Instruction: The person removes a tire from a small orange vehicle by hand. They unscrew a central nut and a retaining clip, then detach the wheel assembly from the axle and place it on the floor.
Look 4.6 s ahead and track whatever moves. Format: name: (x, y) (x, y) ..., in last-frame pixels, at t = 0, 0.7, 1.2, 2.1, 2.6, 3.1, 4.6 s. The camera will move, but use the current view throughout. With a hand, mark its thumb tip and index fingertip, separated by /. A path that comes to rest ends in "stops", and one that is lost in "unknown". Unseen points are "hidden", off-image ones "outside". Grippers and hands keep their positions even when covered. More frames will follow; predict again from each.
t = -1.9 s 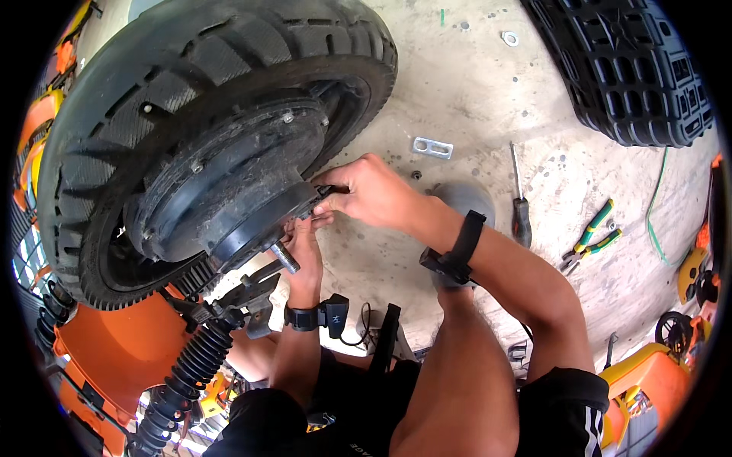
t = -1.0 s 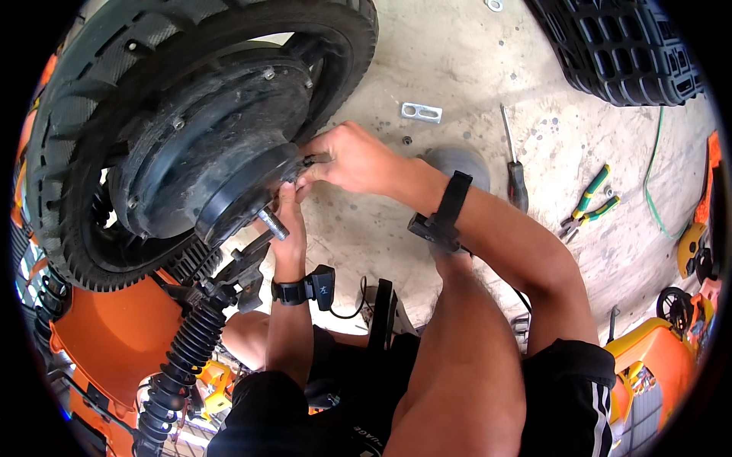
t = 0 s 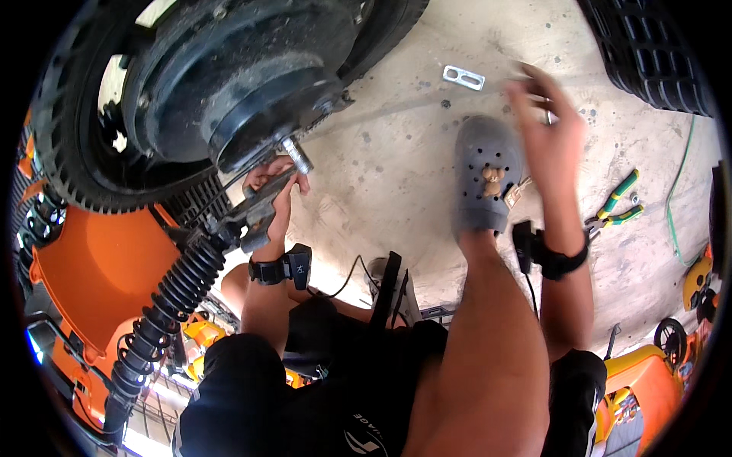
brake cable rod with coil spring: (261, 163) (247, 174) (298, 142) (293, 138) (297, 143) (286, 148) (310, 142)
dark metal brake lever arm: (337, 103) (337, 103) (360, 95) (374, 86) (365, 98) (354, 105) (348, 109)
left hand: (291, 168)/(291, 157) (241, 165)/(264, 155) (277, 152)/(288, 158) (271, 146)/(283, 146) (273, 148)/(285, 157) (269, 151)/(273, 137) (332, 121)/(336, 120)
right hand: (510, 90)/(522, 70) (447, 133)/(450, 106) (334, 125)/(338, 93) (338, 121)/(338, 93) (340, 126)/(330, 101) (331, 135)/(327, 98) (359, 118)/(350, 97)

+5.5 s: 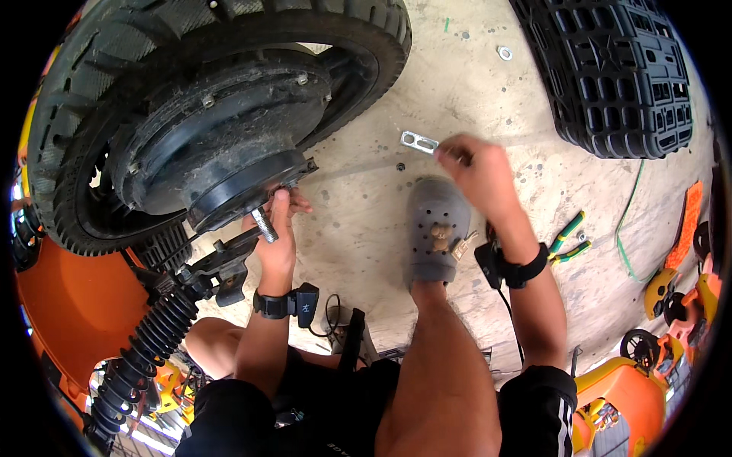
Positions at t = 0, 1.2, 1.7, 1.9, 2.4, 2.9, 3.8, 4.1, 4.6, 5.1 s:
brake cable rod with coil spring: (270, 202) (275, 203) (276, 197) (272, 196) (274, 201) (274, 198) hidden hidden (280, 187) (274, 203)
dark metal brake lever arm: (305, 169) (315, 168) (318, 161) (316, 159) (315, 164) (314, 166) (317, 160) stops
left hand: (280, 193)/(284, 182) (290, 190)/(294, 183) (289, 185)/(292, 175) (285, 190)/(288, 181) (289, 184)/(290, 172) (293, 180)/(298, 172) (328, 304)/(319, 296) (318, 231)/(295, 206) (334, 172)/(337, 158) (280, 196)/(278, 183)
right hand: (442, 158)/(444, 149) (327, 175)/(320, 156) (340, 164)/(334, 147) (351, 154)/(341, 140) (332, 168)/(325, 153) (327, 170)/(322, 154) (346, 134)/(337, 136) (367, 141)/(353, 132) (354, 134)/(349, 146) (340, 153)/(331, 145)

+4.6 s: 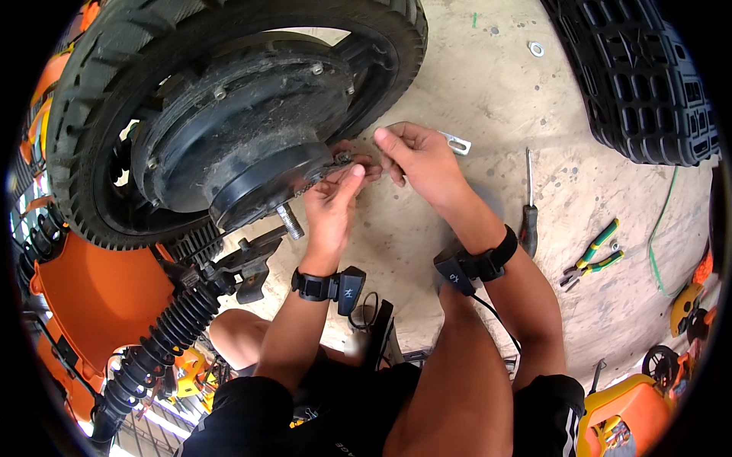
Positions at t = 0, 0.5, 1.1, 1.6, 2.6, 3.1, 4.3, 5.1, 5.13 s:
brake cable rod with coil spring: (307, 187) (300, 204) (303, 207) (303, 201) (289, 199) (293, 194) (291, 197) (297, 195) (297, 197)
dark metal brake lever arm: (340, 160) (342, 161) (341, 158) (341, 153) (334, 161) (336, 155) (335, 157) (323, 176) (322, 177)
left hand: (361, 173)/(364, 158) (306, 196)/(304, 183) (318, 193)/(315, 187) (316, 191)/(318, 182) (289, 201)/(291, 184) (308, 193)/(304, 182) (302, 184)/(318, 184) (311, 177)/(322, 167) (310, 179)/(321, 170)
right hand: (380, 134)/(376, 146) (366, 154)/(358, 145) (365, 158)/(357, 146) (362, 151)/(356, 144) (347, 173)/(360, 155) (345, 175)/(350, 153) (346, 163)/(350, 146) (337, 172)/(369, 167) (337, 172)/(368, 168)

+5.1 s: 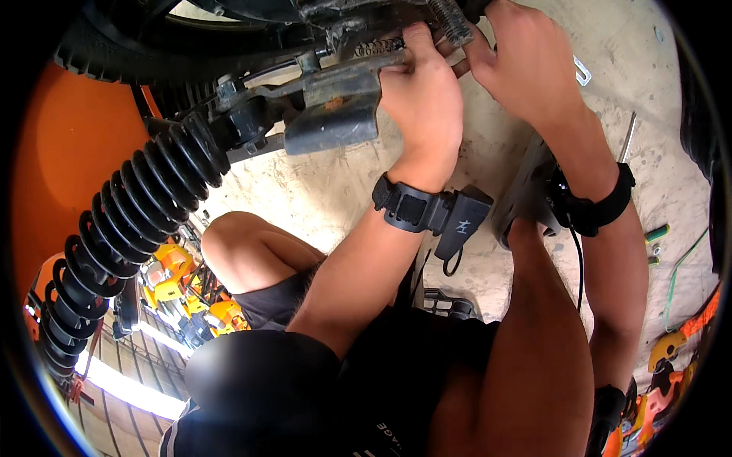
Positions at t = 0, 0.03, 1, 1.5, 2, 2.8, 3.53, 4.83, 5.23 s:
brake cable rod with coil spring: (383, 47) (383, 48) (393, 41) (360, 53) (421, 78) (398, 79) (396, 78) (391, 68) (391, 61)
dark metal brake lever arm: (474, 9) (473, 11) outside outside (462, 2) stops
left hand: (418, 25)/(426, 24) (416, 26)/(426, 26) (429, 19)/(451, 32) (389, 49)/(409, 67) (433, 67)/(453, 74) (381, 86)/(372, 64) (413, 92)/(408, 77) (414, 77)/(426, 86) (421, 78)/(433, 90)
right hand: (462, 28)/(501, 41) (461, 28)/(499, 41) (480, 31)/(496, 20) (474, 36)/(485, 6) (493, 78)/(482, 63) (462, 76)/(442, 72) (468, 91)/(460, 75) (457, 98)/(451, 71) (459, 99)/(454, 68)

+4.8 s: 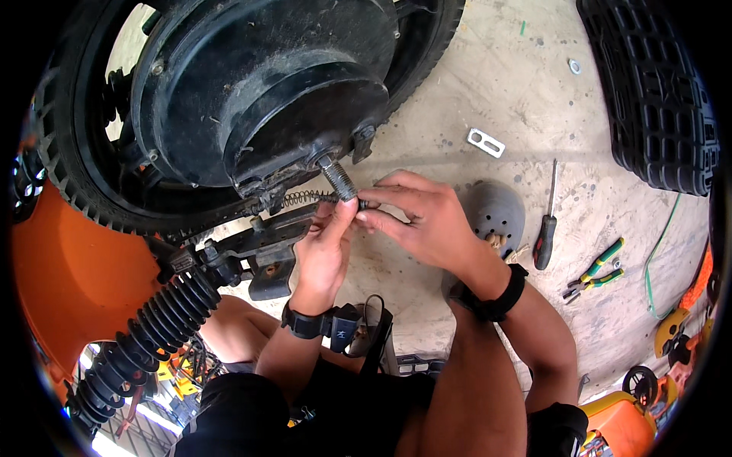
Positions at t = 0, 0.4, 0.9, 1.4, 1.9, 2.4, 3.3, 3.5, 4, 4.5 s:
brake cable rod with coil spring: (323, 198) (322, 193) (323, 199) (319, 199) (322, 193) (318, 187) (322, 188) (318, 191) (314, 191) (315, 185)
left hand: (342, 199)/(352, 205) (346, 201)/(358, 207) (315, 212)/(306, 186) (317, 215)/(303, 188) (319, 213)/(315, 189) (342, 195)/(346, 186) (356, 197)/(354, 181) (345, 198)/(342, 186) (345, 194)/(345, 183) (334, 188)/(329, 181)
right hand: (374, 214)/(366, 195) (374, 215)/(368, 192) (375, 210)/(374, 193) (354, 205)/(353, 187) (357, 201)/(353, 188) (362, 201)/(362, 181) (377, 199)/(380, 190) (369, 200)/(370, 195) (358, 187)/(354, 207) (358, 176)/(362, 196)

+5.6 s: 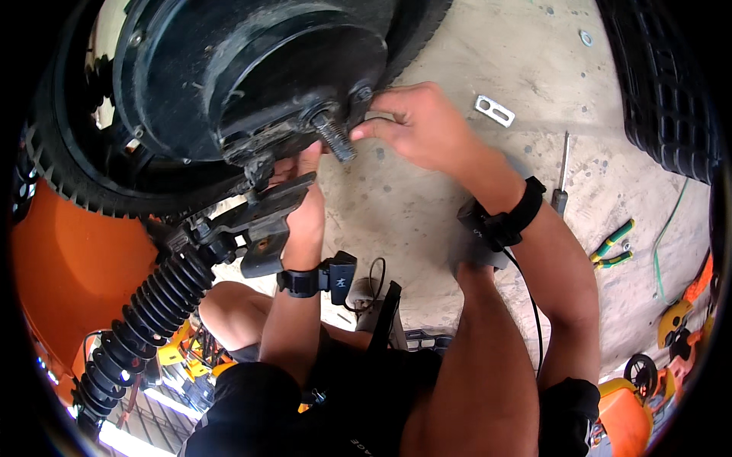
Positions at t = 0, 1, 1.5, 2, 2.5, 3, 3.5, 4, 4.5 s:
brake cable rod with coil spring: (295, 153) (295, 150) (297, 152) (290, 160) (294, 158) (296, 156) (316, 143) (312, 150) (311, 150)
dark metal brake lever arm: (359, 107) (359, 105) (354, 111) (355, 113) (353, 109) (357, 108) (377, 87) (376, 94) (369, 94)
left hand: (312, 141)/(313, 139) (326, 138)/(321, 132) (334, 127)/(338, 136) (330, 133)/(340, 137) (331, 131)/(344, 139) (337, 129)/(349, 131) (346, 121)/(350, 106) (347, 125)/(351, 112) (336, 136)/(336, 123)
right hand: (359, 134)/(366, 118) (360, 132)/(369, 119) (367, 135)/(362, 116) (370, 123)/(353, 109) (367, 126)/(350, 107) (367, 135)/(361, 107) (391, 109)/(386, 84) (388, 111)/(382, 88) (385, 120)/(380, 92)

